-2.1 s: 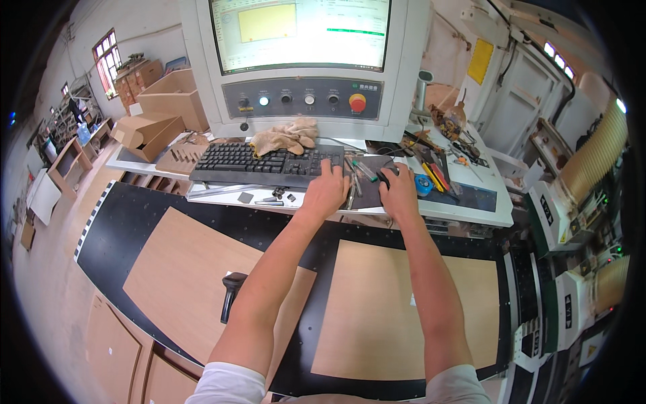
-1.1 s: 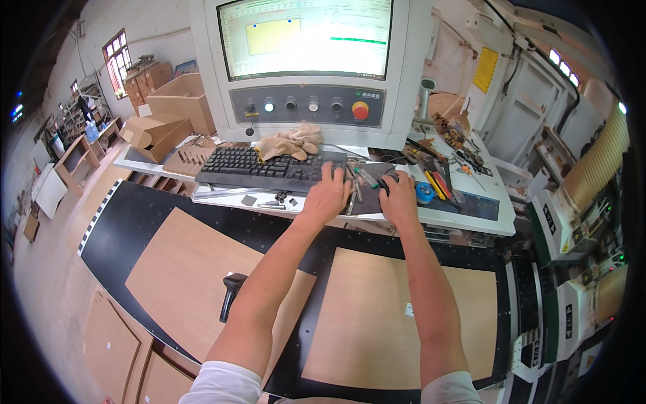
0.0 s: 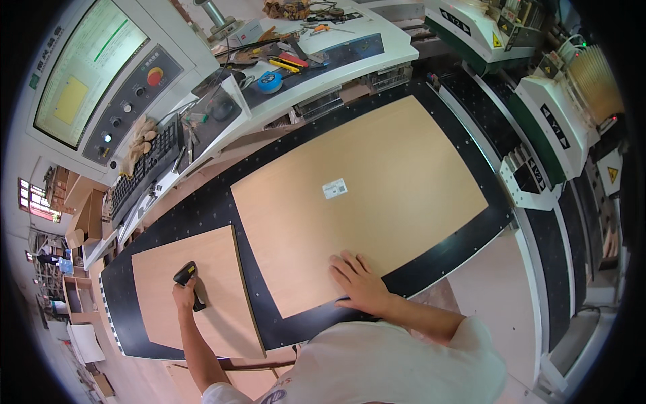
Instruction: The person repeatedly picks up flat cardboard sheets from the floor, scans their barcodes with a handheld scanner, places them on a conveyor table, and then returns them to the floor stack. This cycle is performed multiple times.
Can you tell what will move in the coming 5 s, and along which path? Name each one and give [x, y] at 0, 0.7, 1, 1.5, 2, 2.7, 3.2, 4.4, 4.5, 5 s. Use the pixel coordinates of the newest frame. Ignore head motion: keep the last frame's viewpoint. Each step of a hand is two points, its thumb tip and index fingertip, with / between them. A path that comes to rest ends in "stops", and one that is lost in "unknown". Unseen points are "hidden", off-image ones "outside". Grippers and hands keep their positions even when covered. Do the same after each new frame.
black handheld barcode scanner: [188, 280] [185, 292] [183, 294] [197, 293] [229, 377] outside outside outside stops
small labelled wooden panel: [194, 291] [191, 300] [187, 303] [201, 302] [211, 299] [269, 380] outside outside outside outside
small labelled wooden panel: [353, 202] [365, 165] [382, 150] [401, 144] [384, 160] [432, 257] hidden hidden hidden hidden
left hand: [193, 280]/[188, 288] [188, 289]/[185, 295] [186, 292]/[184, 299] [202, 291]/[199, 295] [230, 371]/[235, 371] outside outside outside stops
right hand: [340, 304]/[335, 272] [343, 248]/[343, 205] [374, 232]/[374, 191] [394, 223]/[394, 181] [393, 215]/[391, 176] [339, 321]/[347, 312] outside outside outside outside

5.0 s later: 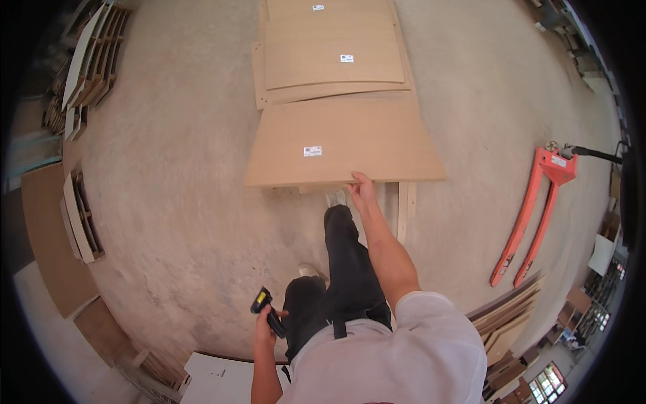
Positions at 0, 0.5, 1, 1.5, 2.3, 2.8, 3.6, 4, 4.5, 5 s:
black handheld barcode scanner: [266, 309] [261, 310] [259, 309] [264, 280] [412, 333] [451, 292] [495, 308] [501, 315] [501, 310] [487, 317]
small labelled wooden panel: [343, 141] [342, 110] [343, 79] stops
left hand: [267, 305]/[275, 312] [267, 307]/[267, 306] [266, 308]/[266, 307] [271, 285]/[264, 282] [408, 339]/[407, 329] [450, 297]/[449, 289] [493, 313]/[492, 310] [499, 320]/[499, 319] [498, 315]/[498, 312] [484, 321]/[484, 318]
right hand: [355, 172]/[354, 168] [356, 137]/[358, 136] [326, 156]/[332, 149] [343, 284]/[344, 282] [335, 368]/[334, 366] [391, 360]/[389, 358] [485, 322]/[483, 322] [490, 321]/[486, 320] [464, 319]/[459, 319] [416, 344]/[412, 344]

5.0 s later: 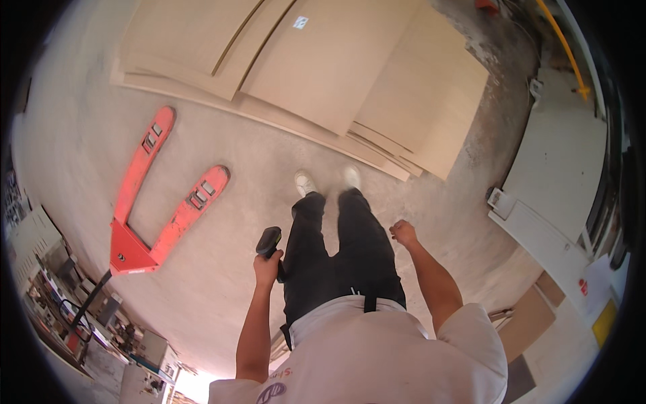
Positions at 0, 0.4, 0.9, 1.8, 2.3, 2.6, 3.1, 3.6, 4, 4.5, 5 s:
black handheld barcode scanner: [271, 248] [340, 208] [494, 181] [544, 71] [565, 41] [575, 47] [574, 158] [510, 268] [485, 322] [436, 343] [437, 343]
small labelled wooden panel: hidden hidden hidden hidden hidden hidden [604, 126] [536, 267] [482, 364] [411, 391] [350, 382]
left hand: [279, 251]/[278, 256] [350, 214]/[341, 215] [494, 193]/[484, 187] [548, 76]/[543, 77] [569, 45]/[562, 43] [580, 52]/[572, 50] [579, 157]/[572, 149] [510, 271]/[508, 263] [482, 325]/[483, 319] [434, 346]/[435, 340] [434, 344]/[437, 341]
right hand: [390, 229]/[394, 231] [435, 261]/[435, 260] [490, 226]/[488, 227] unknown

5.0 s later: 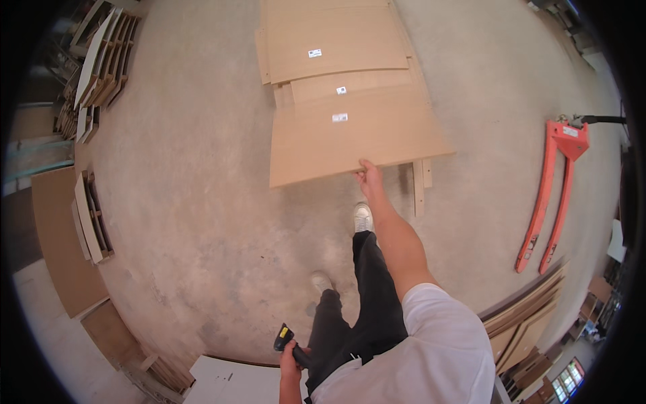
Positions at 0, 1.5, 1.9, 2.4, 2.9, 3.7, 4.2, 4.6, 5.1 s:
black handheld barcode scanner: [289, 343] [466, 355] [513, 308] [526, 285] [534, 295] [528, 295] [527, 311] [492, 325] [421, 306]
small labelled wooden panel: [355, 133] [409, 130] stops
thin labelled wooden sheet: [535, 343] [535, 343] [535, 343] [534, 328] [527, 330] [505, 331] [513, 335] [497, 323] [475, 253]
left hand: [292, 341]/[297, 346] [463, 361]/[459, 356] [512, 312]/[509, 310] [525, 288]/[523, 286] [531, 300]/[531, 297] [527, 300]/[526, 295] [525, 317]/[522, 311] [496, 328]/[489, 322] [428, 306]/[423, 300]
right hand: [360, 160]/[361, 158] [399, 374]/[397, 372] [484, 345]/[481, 349] [526, 311]/[521, 318] [510, 331]/[507, 330] [463, 354]/[455, 350] [478, 374]/[469, 375] [490, 354]/[484, 356] [515, 270]/[514, 271]

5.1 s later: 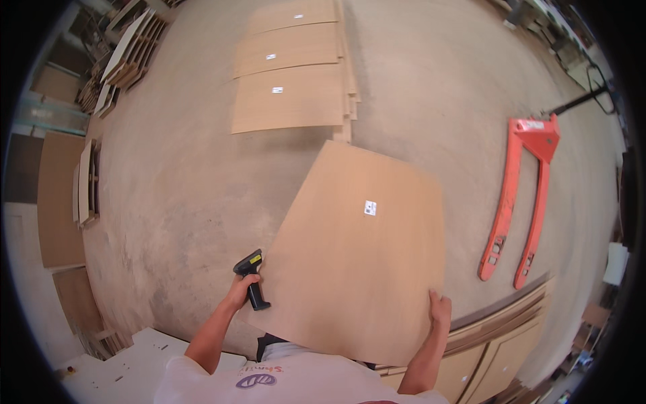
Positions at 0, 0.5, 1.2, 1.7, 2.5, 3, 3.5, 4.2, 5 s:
black handheld barcode scanner: [250, 275] [213, 149] [252, 141] [203, 224] [467, 325] [481, 338] [492, 335] [495, 346] [472, 342]
thin labelled wooden sheet: [358, 250] [307, 127] [305, 62] stops
thin labelled wooden sheet: [513, 362] [513, 362] [513, 362] [513, 362] [513, 362] [487, 383] [481, 386] [474, 387] [441, 388]
left hand: [257, 277]/[258, 273] [215, 147]/[217, 149] [254, 144]/[249, 149] [207, 230]/[202, 229] [463, 330]/[459, 324] [478, 343]/[476, 339] [489, 339]/[489, 334] [491, 349]/[492, 342] [470, 345]/[469, 340]
right hand: [432, 291]/[435, 296] [377, 121]/[387, 132] [310, 176]/[320, 179] [333, 273]/[336, 280] [400, 381]/[397, 385] [478, 358]/[480, 364] [433, 395]/[431, 400] [435, 391]/[426, 388] [377, 389]/[370, 383]

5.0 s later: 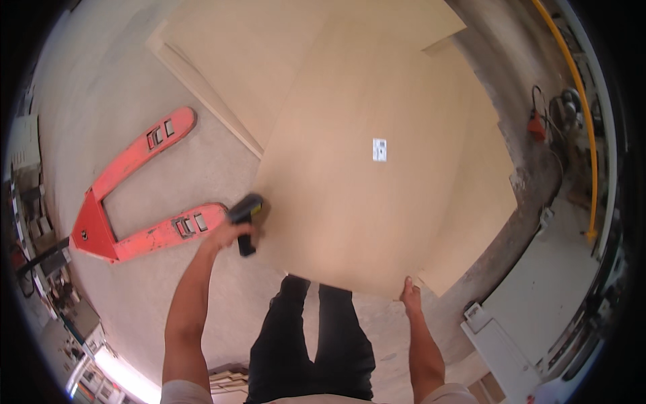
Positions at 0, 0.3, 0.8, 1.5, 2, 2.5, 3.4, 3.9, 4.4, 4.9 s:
black handheld barcode scanner: [245, 218] [245, 309] [264, 386] [295, 363] [267, 388] [261, 306] [268, 77] [276, 57] [258, 100] [189, 177]
thin labelled wooden sheet: [363, 167] [356, 254] [268, 363] [215, 350] [202, 372] [188, 364] hidden hidden hidden hidden
large labelled wooden sheet: [262, 50] [262, 50] [262, 50] [262, 50] [262, 50] [262, 50] [262, 50] outside outside [293, 67]
left hand: [250, 230]/[247, 228] [253, 321]/[252, 306] [269, 389]/[271, 381] [293, 363]/[298, 359] [262, 387]/[265, 384] [262, 309]/[268, 304] [276, 77]/[274, 85] [283, 57]/[282, 61] [266, 103]/[265, 103] [193, 179]/[193, 184]
right hand: [407, 276]/[400, 290] [442, 292]/[433, 299] [416, 308]/[422, 311] [205, 277]/[214, 266] [190, 327]/[188, 320] [311, 261]/[316, 262] [376, 202]/[375, 204] [348, 165]/[349, 167] [359, 45]/[362, 57] [295, 138]/[299, 151]

